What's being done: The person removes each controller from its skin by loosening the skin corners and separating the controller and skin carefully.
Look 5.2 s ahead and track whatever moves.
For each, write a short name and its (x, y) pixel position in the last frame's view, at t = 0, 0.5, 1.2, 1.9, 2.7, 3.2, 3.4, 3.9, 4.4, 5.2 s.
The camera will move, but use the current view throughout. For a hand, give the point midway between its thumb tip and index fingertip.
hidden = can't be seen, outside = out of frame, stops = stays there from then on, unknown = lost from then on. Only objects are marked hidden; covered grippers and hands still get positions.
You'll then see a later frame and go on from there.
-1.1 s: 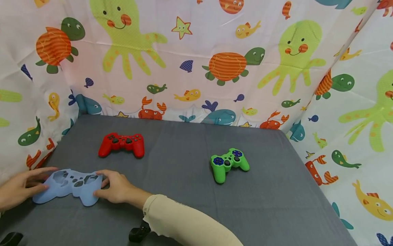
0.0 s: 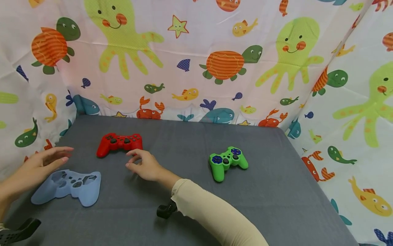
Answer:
red game controller: (120, 143) (120, 143) (121, 142) (120, 143) (121, 143) (123, 142) (125, 143) (127, 148) (126, 152) (126, 162)
left hand: (77, 153) (95, 144) (107, 137) (109, 141) (109, 141) (111, 141) (113, 143) (114, 147) (112, 152) (110, 160)
right hand: (129, 159) (139, 146) (140, 141) (140, 143) (142, 143) (145, 143) (147, 144) (150, 149) (150, 153) (150, 163)

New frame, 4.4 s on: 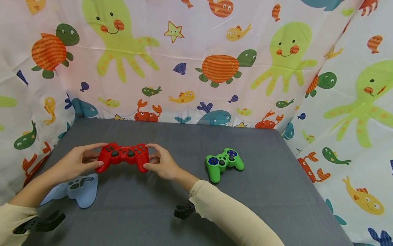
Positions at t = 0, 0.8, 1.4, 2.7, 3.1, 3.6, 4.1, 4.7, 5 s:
red game controller: (123, 154) (123, 163) (121, 169) (118, 183) (117, 185) (117, 186) (117, 186) (119, 186) (123, 185)
left hand: (109, 153) (107, 162) (107, 170) (106, 183) (106, 185) (106, 186) (106, 187) (106, 186) (106, 183)
right hand: (147, 155) (147, 164) (146, 171) (144, 184) (144, 186) (143, 187) (144, 187) (145, 185) (149, 181)

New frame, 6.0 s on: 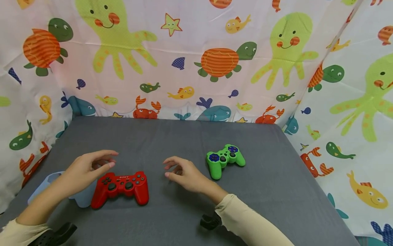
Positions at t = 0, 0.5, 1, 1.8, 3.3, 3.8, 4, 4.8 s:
left hand: (120, 159) (136, 155) (150, 153) (180, 151) (212, 153) (213, 158) stops
right hand: (165, 168) (175, 163) (187, 157) (208, 147) (233, 140) (238, 145) (236, 146) (235, 151)

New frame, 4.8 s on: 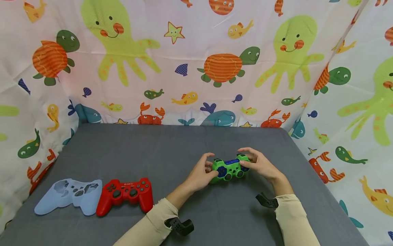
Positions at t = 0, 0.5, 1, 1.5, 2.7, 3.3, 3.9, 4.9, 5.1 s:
green silicone controller skin: (231, 171) (233, 181) (235, 182) (233, 188) (228, 174) (230, 173) (229, 171) (226, 176) (225, 175)
dark blue game controller: (231, 164) (234, 174) (235, 176) (233, 181) (229, 168) (229, 167) (228, 165) (225, 168) (224, 168)
left hand: (218, 162) (229, 173) (229, 180) (223, 184) (215, 170) (212, 171) (213, 166) (217, 163) (217, 163)
right hand: (240, 156) (241, 167) (242, 171) (238, 174) (238, 165) (237, 165) (237, 163) (233, 169) (235, 170)

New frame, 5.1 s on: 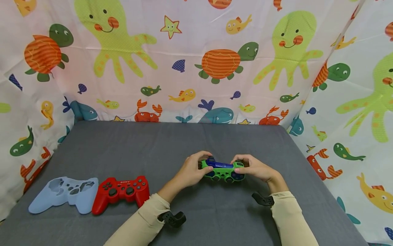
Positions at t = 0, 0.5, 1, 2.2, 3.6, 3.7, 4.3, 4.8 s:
green silicone controller skin: (222, 173) (219, 174) (218, 167) (217, 162) (217, 163) (218, 163) (216, 158) (216, 159)
dark blue game controller: (222, 165) (219, 167) (217, 161) (216, 155) stops
left hand: (214, 161) (213, 162) (210, 157) (203, 154) stops
right hand: (233, 168) (234, 166) (235, 161) (234, 156) (235, 156) (235, 157) (232, 156) (230, 157)

